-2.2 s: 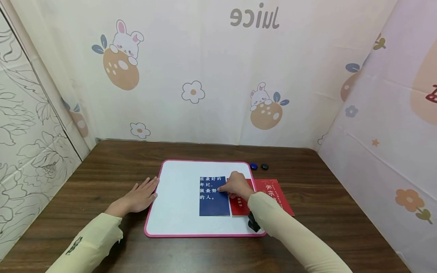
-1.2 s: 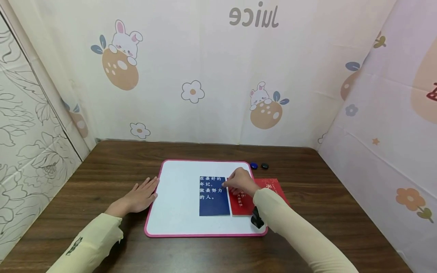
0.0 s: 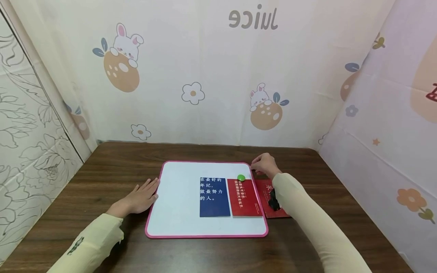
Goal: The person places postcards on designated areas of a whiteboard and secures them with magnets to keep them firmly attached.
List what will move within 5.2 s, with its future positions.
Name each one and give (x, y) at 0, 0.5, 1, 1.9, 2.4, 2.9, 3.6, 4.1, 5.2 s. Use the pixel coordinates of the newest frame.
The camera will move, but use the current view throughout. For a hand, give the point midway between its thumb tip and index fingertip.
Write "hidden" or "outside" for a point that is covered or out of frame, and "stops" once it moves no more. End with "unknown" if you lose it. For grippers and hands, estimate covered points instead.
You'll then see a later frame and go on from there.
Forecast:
black round magnet: (265, 167) (265, 167) (265, 167) (264, 166) (265, 166) (265, 167) (264, 165) (263, 164) (253, 163)
right hand: (258, 166) (268, 162) (273, 163) (273, 166) (273, 166) (273, 166) (272, 164) (272, 162) (261, 161)

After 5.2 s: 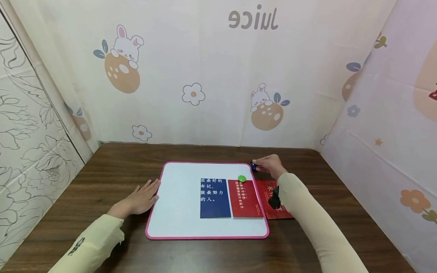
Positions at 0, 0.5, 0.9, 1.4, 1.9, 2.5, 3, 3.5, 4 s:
black round magnet: (253, 164) (247, 165) (242, 166) (237, 170) (227, 171) (220, 173) (217, 175) (214, 177) (214, 178)
right hand: (262, 162) (255, 163) (251, 165) (246, 168) (235, 170) (227, 172) (223, 174) (221, 175) (220, 176)

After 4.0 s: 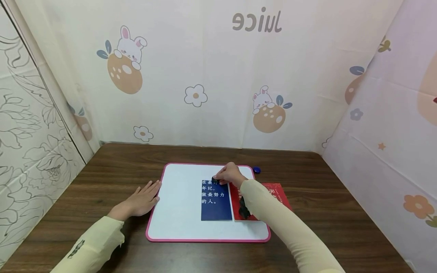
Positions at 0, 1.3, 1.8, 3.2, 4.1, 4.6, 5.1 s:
right hand: (221, 178) (220, 179) (220, 179) (239, 172) (261, 172) (273, 177) (286, 185)

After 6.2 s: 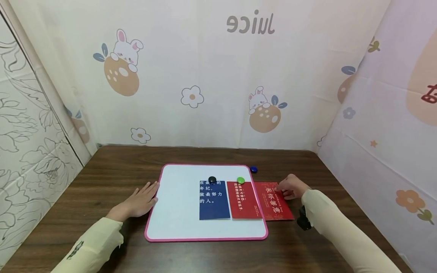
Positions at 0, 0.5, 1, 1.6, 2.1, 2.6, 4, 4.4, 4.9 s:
red postcard with four large characters: (273, 200) (273, 199) (275, 197) (275, 195) (274, 193) (271, 191) (250, 186) (244, 186) (234, 186)
right hand: (285, 191) (286, 189) (288, 188) (290, 186) (289, 184) (285, 180) (263, 174) (257, 174) (250, 174)

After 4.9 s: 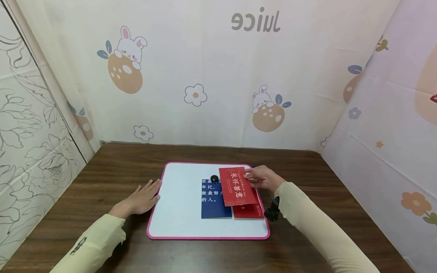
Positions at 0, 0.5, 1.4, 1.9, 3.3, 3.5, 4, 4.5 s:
red postcard with four large characters: (238, 187) (230, 187) (211, 190) (200, 192) (184, 195) stops
right hand: (252, 173) (245, 174) (227, 176) (217, 178) (202, 181) (202, 181) (203, 183) (201, 185)

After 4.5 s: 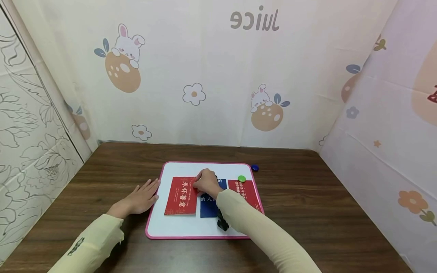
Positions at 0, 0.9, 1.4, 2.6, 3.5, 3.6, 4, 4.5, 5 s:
right hand: (200, 185) (200, 185) (200, 185) (227, 167) (251, 159) (253, 159) (261, 162) (263, 167) (263, 168)

